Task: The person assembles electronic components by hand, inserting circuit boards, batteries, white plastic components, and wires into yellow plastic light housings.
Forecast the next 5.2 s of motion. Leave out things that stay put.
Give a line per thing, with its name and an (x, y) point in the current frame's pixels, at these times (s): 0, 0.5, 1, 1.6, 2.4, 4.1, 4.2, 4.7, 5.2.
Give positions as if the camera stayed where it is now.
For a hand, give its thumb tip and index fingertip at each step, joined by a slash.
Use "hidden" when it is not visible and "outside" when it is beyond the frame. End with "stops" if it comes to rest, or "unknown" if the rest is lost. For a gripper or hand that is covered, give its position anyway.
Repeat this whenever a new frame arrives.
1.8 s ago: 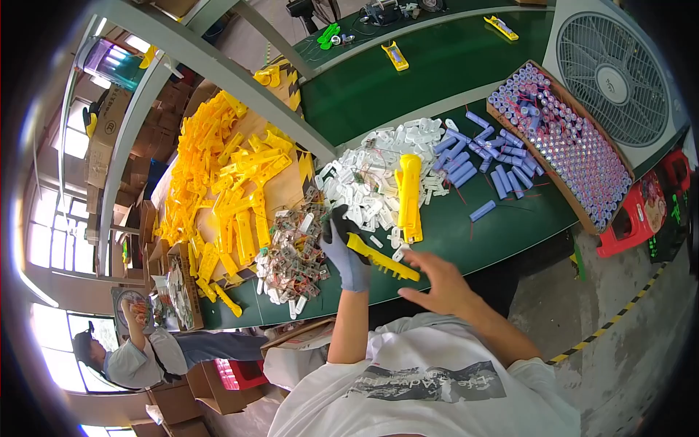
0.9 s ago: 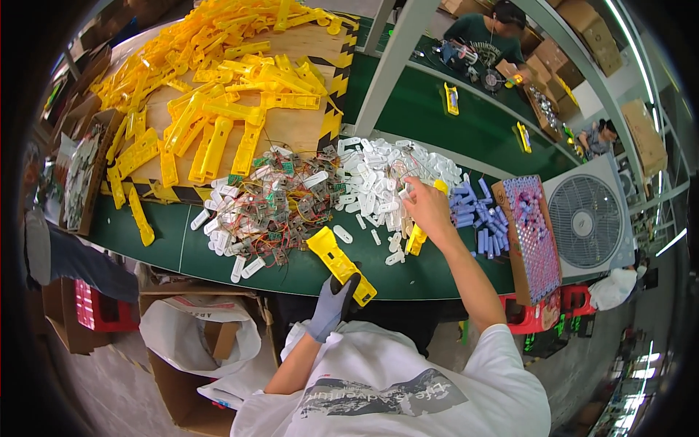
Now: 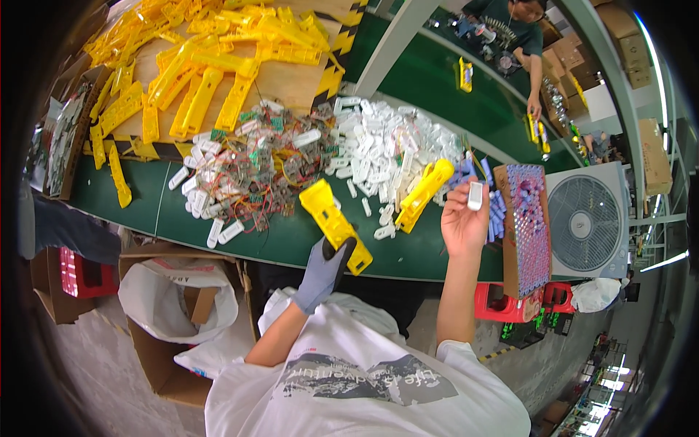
yellow plastic light housing: (334, 225) (349, 216) (336, 237) (352, 206) (397, 201) (405, 217) (402, 211) (403, 224) (416, 254)
green circuit board with wires: (468, 130) (446, 286) (415, 274) (382, 296) (409, 298) (406, 323) (406, 322) (427, 316) (410, 297)
left hand: (350, 242)/(352, 230) (376, 240)/(373, 227) (361, 243)/(363, 229) (372, 219)/(362, 180) (405, 211)/(408, 198) (411, 235)/(415, 213) (409, 231)/(411, 211) (407, 243)/(412, 220) (400, 274)/(427, 237)
right hand: (482, 188)/(469, 179) (383, 260)/(399, 251) (364, 277)/(377, 255) (377, 289)/(402, 252) (401, 299)/(407, 293) (412, 329)/(400, 332) (415, 329)/(401, 331) (423, 321)/(414, 318) (419, 308)/(405, 316)

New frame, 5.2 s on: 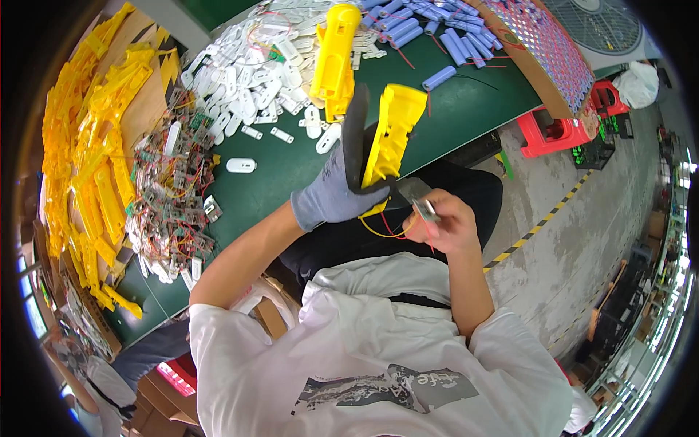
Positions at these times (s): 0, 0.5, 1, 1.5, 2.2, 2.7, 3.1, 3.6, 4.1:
yellow plastic light housing: (388, 144) (385, 161) (376, 159) (387, 170) (383, 161) (387, 176) (386, 177) (395, 170) (393, 166)
green circuit board with wires: (421, 204) (415, 180) (421, 168) (415, 170) (417, 163) (420, 160) (407, 165) (413, 146) (403, 150)
left hand: (387, 182)/(385, 113) (392, 189)/(401, 168) (394, 172)/(395, 154) (391, 181)/(397, 167) (387, 177)/(399, 166) (384, 196)/(406, 161) (389, 187)/(391, 137) (386, 163)/(383, 124) (384, 153)/(387, 124)
right hand: (441, 211)/(430, 234) (426, 169)/(424, 208) (417, 171)/(424, 160) (418, 171)/(431, 167) (415, 166)/(422, 163) (419, 166)/(423, 167) (413, 167)/(417, 168) (423, 151)/(427, 151) (408, 154)/(412, 151)

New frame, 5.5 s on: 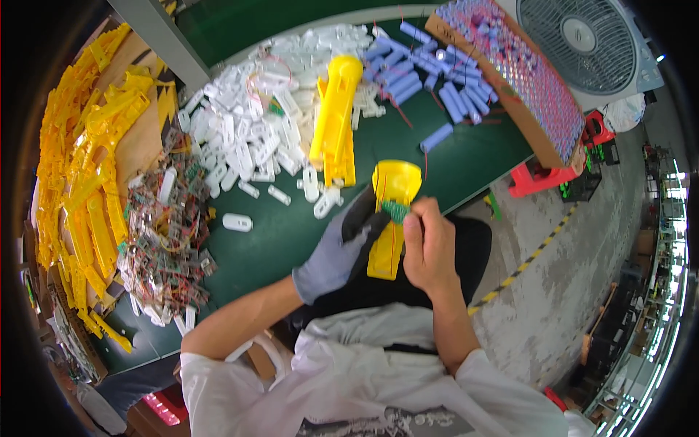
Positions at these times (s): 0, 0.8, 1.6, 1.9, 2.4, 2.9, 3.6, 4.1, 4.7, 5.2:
yellow plastic light housing: (390, 221) (397, 219) (351, 178) (350, 198) (388, 212) (370, 208) (369, 204) (367, 203) (325, 222) (325, 221)
green circuit board with wires: (394, 211) (402, 199) (331, 162) (323, 182) hidden hidden hidden (349, 215) (301, 241) (302, 241)
purple battery with wire leads: (437, 138) (437, 138) (437, 138) (437, 138) (437, 138) (437, 138) (382, 195) (383, 201) (335, 217) (334, 218)
small white plastic strip: hidden hidden hidden hidden hidden hidden hidden hidden (388, 100) (386, 126)
left hand: (379, 217)/(378, 184) (394, 212)/(388, 182) (327, 189)/(330, 158) (339, 231)/(346, 193) (362, 224)/(368, 207) (357, 218)/(355, 207) (350, 210)/(352, 203) (362, 217)/(360, 191) (314, 236)/(307, 218) (314, 238)/(308, 218)
right hand: (407, 211)/(410, 214) (418, 200)/(413, 212) (377, 226)/(393, 178) (373, 232)/(378, 195) (397, 235)/(394, 198) (427, 190)/(416, 163) (384, 206)/(380, 193) (391, 198)/(384, 177) (387, 105)/(392, 104) (393, 120)/(395, 118)

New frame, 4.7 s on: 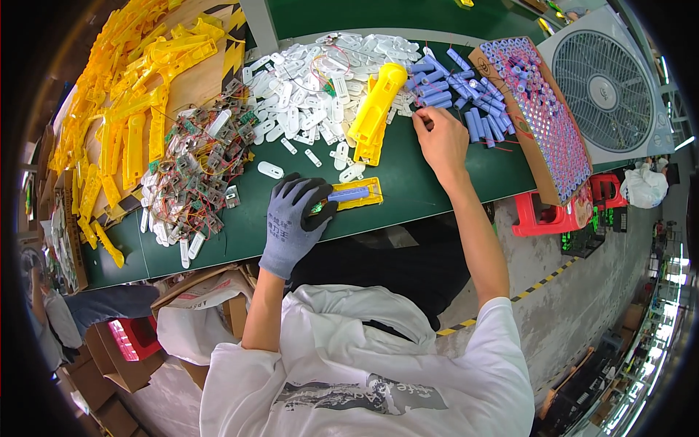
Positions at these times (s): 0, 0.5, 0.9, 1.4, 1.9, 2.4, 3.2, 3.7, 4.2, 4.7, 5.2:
yellow plastic light housing: (341, 197) (341, 196) (340, 195) (338, 197) (339, 198) (339, 199) (317, 215) (291, 208) (296, 214) (281, 210) (240, 188)
green circuit board with wires: (317, 206) (317, 206) (318, 205) (320, 207) (321, 206) (318, 207) (303, 204) (287, 196) (286, 198) hidden hidden
purple battery with wire leads: (349, 194) (349, 195) (350, 193) (350, 194) (351, 195) (350, 197) (333, 224) (294, 222) (304, 232) (286, 228) (239, 203)
small white plastic strip: (416, 114) (410, 134) (387, 185) (380, 191) (379, 190) (378, 190) (357, 240) (336, 245) (316, 250) hidden hidden
left hand: (328, 206)/(327, 189) (328, 207)/(328, 188) (331, 205)/(328, 187) (333, 205)/(329, 188) (332, 204)/(331, 186) (331, 206)/(331, 189) (314, 241)/(285, 212) (307, 206)/(270, 177) (293, 200)/(286, 183) (277, 190)/(278, 180) (228, 170)/(231, 155)
right hand: (415, 117)/(419, 117) (416, 131)/(419, 130) (397, 177)/(402, 176) (373, 184)/(376, 178) (376, 180)/(378, 175) (380, 194)/(379, 174) (359, 219)/(367, 211) (320, 243)/(317, 208) (348, 174)/(350, 159) (332, 148)/(338, 141) (311, 138)/(310, 90)

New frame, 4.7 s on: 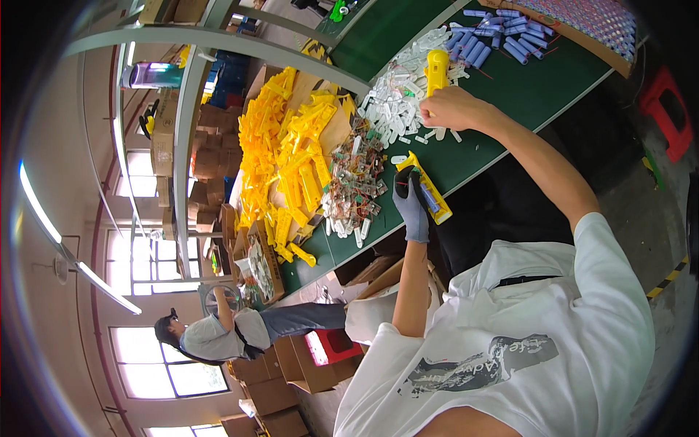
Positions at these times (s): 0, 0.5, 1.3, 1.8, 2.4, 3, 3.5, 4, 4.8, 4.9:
yellow plastic light housing: (423, 188) (395, 186) (458, 134) (484, 142) (498, 138) (508, 123) (525, 114) (519, 107) stops
green circuit board with wires: hidden hidden hidden hidden (490, 139) (505, 121) (517, 105) (512, 97) (517, 101) (518, 100)
purple battery with wire leads: (430, 200) (396, 197) (457, 141) (487, 163) hidden hidden (533, 129) stops
white oval plastic cover: hidden (403, 105) (465, 93) (499, 130) (515, 136) (514, 119) (534, 89) (524, 90) stops
left hand: (413, 174)/(412, 167) (379, 175)/(379, 165) (451, 109)/(458, 105) (485, 132)/(484, 124) (502, 137)/(497, 118) (511, 129)/(504, 107) (521, 104)/(516, 96) (516, 97)/(509, 86) (519, 106)/(515, 92) (519, 103)/(515, 90)
right hand: (432, 127)/(435, 121) (397, 123)/(384, 99) (464, 92)/(461, 94) (484, 136)/(486, 122) (513, 135)/(516, 126) (516, 117)/(513, 113) (530, 84)/(527, 81) (524, 99)/(521, 82) stops

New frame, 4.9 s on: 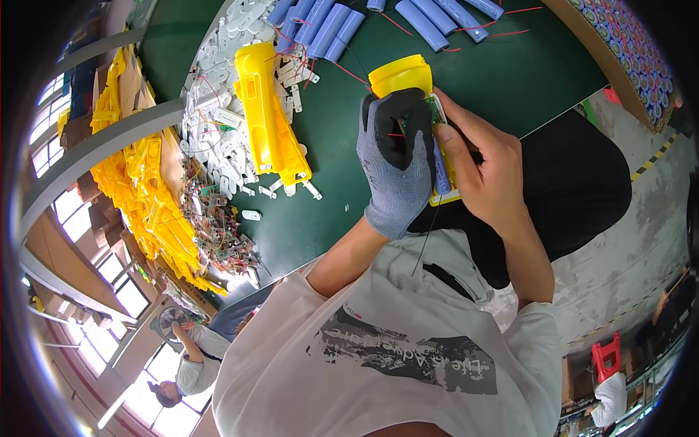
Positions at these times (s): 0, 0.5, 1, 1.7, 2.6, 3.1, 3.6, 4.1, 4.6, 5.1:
yellow plastic light housing: (421, 131) (421, 127) (413, 141) (420, 133) (420, 134) (413, 136) (419, 139) (430, 141) (439, 136) (442, 112)
green circuit board with wires: (417, 114) (413, 112) (411, 116) (420, 113) (423, 114) (414, 117) (418, 122) (423, 128) (429, 124) (433, 95)
purple battery with wire leads: (439, 168) (438, 166) (415, 175) (435, 172) (432, 170) (422, 173) (429, 175) (441, 181) (449, 182) (465, 140)
small white plastic strip: (446, 196) (446, 194) (422, 215) (443, 198) (439, 199) (429, 201) (436, 204) (445, 204) hidden hidden
white oval plastic cover: (438, 109) (449, 90) (439, 103) (440, 114) (438, 114) (430, 119) (437, 123) (448, 128) (462, 126) (460, 94)
left hand: (419, 117)/(414, 97) (419, 109)/(411, 96) (404, 108)/(402, 100) (419, 114)/(416, 99) (416, 114)/(416, 104) (407, 124)/(410, 109) (412, 123)/(414, 110) (427, 127)/(430, 113) (434, 122)/(441, 103) (405, 122)/(368, 46)
right hand: (441, 128)/(436, 91) (464, 111)/(462, 86) (446, 118)/(446, 104) (448, 133)/(451, 119) (445, 138)/(437, 102) (437, 145)/(433, 106) (442, 147)/(437, 106) (453, 149)/(450, 110) (466, 148)/(466, 110) (471, 145)/(458, 100)

